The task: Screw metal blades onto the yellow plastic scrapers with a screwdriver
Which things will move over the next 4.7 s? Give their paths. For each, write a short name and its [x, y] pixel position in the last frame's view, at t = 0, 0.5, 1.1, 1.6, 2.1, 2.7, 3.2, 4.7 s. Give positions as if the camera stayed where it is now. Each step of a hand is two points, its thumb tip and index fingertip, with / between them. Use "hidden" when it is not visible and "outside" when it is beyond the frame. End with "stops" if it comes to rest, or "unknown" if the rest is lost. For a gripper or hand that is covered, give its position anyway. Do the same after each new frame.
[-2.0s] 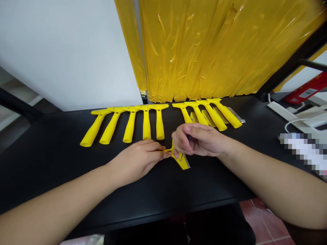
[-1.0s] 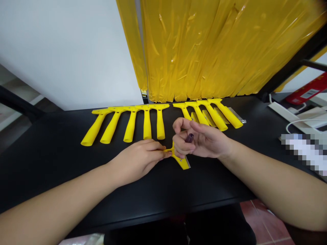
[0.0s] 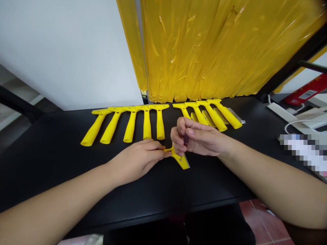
small dark-handled screwdriver: [185, 142] [184, 145] [190, 142] [200, 127] [188, 139] [190, 134] [188, 137] [182, 131]
right hand: [187, 130]/[187, 137] [188, 133]/[188, 143] [186, 125]/[187, 148] [192, 112]/[190, 125] [184, 146]/[182, 143] [179, 138]/[179, 138] [183, 140]/[180, 134] [180, 133]/[188, 124]

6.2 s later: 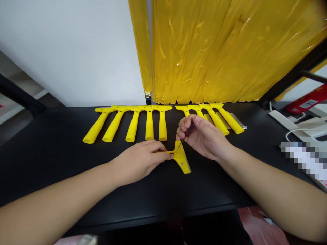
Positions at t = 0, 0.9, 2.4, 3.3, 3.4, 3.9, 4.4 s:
yellow plastic scraper: [172, 152] [171, 152] [171, 151] [166, 135] [163, 132] stops
small dark-handled screwdriver: [186, 134] [191, 145] [188, 145] [214, 126] [203, 125] [191, 135] [191, 135]
left hand: [164, 159]/[174, 158] [165, 159]/[171, 158] [163, 158]/[168, 159] [160, 148]/[167, 142] [157, 144]/[164, 138] stops
right hand: [194, 116]/[191, 127] [193, 135]/[195, 142] [193, 131]/[190, 140] [204, 108]/[203, 113] [187, 127]/[190, 122] [177, 146]/[178, 135] [176, 144]/[177, 135]

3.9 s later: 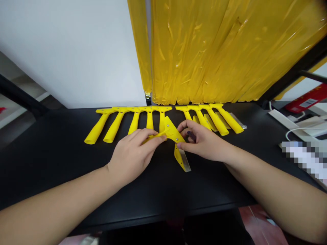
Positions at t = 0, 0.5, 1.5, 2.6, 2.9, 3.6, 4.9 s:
yellow plastic scraper: [163, 133] [163, 134] [164, 136] [166, 144] [166, 144] [164, 139] [165, 139]
small dark-handled screwdriver: [191, 135] [191, 134] [191, 143] [188, 156] [187, 155] [193, 138] [193, 141]
left hand: [157, 144]/[164, 138] [158, 145]/[164, 139] [160, 148]/[166, 143] [157, 155]/[167, 149] [156, 155]/[167, 149] [155, 150]/[165, 144] [157, 153]/[167, 144]
right hand: [176, 146]/[178, 135] [175, 144]/[177, 135] [180, 143]/[178, 142] [184, 151]/[182, 153] [184, 152]/[183, 154] [179, 148]/[177, 135] [181, 147]/[180, 147]

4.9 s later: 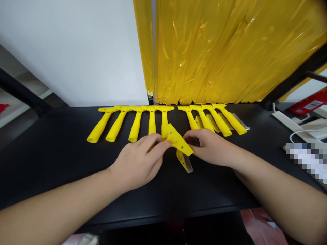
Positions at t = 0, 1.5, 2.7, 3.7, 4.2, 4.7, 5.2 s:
yellow plastic scraper: [168, 139] [171, 151] [165, 140] [166, 140] [166, 141] [167, 141] [168, 136]
small dark-handled screwdriver: [196, 142] [198, 134] hidden [222, 144] [222, 146] [219, 146] [224, 148]
metal blade with yellow clamp plate: [185, 161] hidden [183, 158] [182, 126] [182, 124] [184, 123] [185, 123]
left hand: [160, 152]/[170, 144] [163, 161]/[173, 157] [156, 149]/[160, 147] [156, 149]/[160, 147] [157, 149]/[160, 148] [158, 150]/[160, 149] [159, 148]/[164, 144]
right hand: [183, 147]/[182, 147] [183, 140]/[182, 139] [189, 173]/[184, 172] [183, 148]/[182, 137] [182, 147]/[183, 138] [180, 147]/[183, 138] [182, 145]/[183, 132]

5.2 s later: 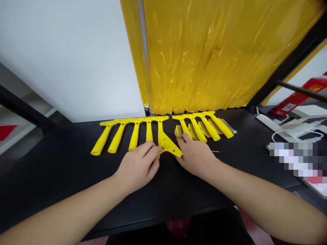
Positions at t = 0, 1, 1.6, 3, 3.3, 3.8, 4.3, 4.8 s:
yellow plastic scraper: [163, 145] [165, 135] [173, 131] stops
yellow plastic scraper: [160, 127] [160, 127] [160, 127] [160, 127] [161, 132] [158, 132] [151, 124] [165, 123]
left hand: [156, 156]/[161, 152] [168, 131]/[167, 126] [175, 127]/[173, 125] [169, 145]/[165, 135] [169, 148]/[166, 138] [164, 142]/[163, 136] [148, 134]/[157, 127] [163, 138]/[168, 132]
right hand: [177, 151]/[178, 139] [186, 138]/[187, 134] [186, 139]/[187, 134] [185, 139]/[187, 132] [180, 144]/[176, 134] [178, 148]/[173, 140] [179, 149]/[173, 140] [182, 130]/[182, 121]

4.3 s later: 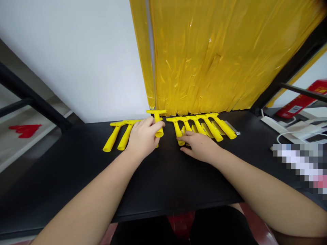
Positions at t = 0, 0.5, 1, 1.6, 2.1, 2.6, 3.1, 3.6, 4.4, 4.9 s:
yellow plastic scraper: [158, 122] [170, 122] [181, 126] [167, 119] [164, 120] [164, 120] [164, 120] [164, 121] [160, 124] [160, 124]
left hand: [154, 133]/[162, 127] [167, 136]/[173, 132] [177, 150]/[182, 145] [167, 137]/[169, 137] [165, 134]/[164, 132] [164, 134]/[164, 132] [164, 134]/[164, 132] [164, 133]/[164, 133] [161, 130]/[166, 124] [161, 129]/[165, 124]
right hand: [182, 148]/[177, 139] [185, 130]/[185, 122] [190, 123]/[194, 108] [185, 136]/[181, 129] [184, 146]/[180, 142] [183, 147]/[180, 143] [183, 147]/[180, 142] [184, 142]/[181, 137] [182, 147]/[179, 142] [182, 145]/[179, 141]

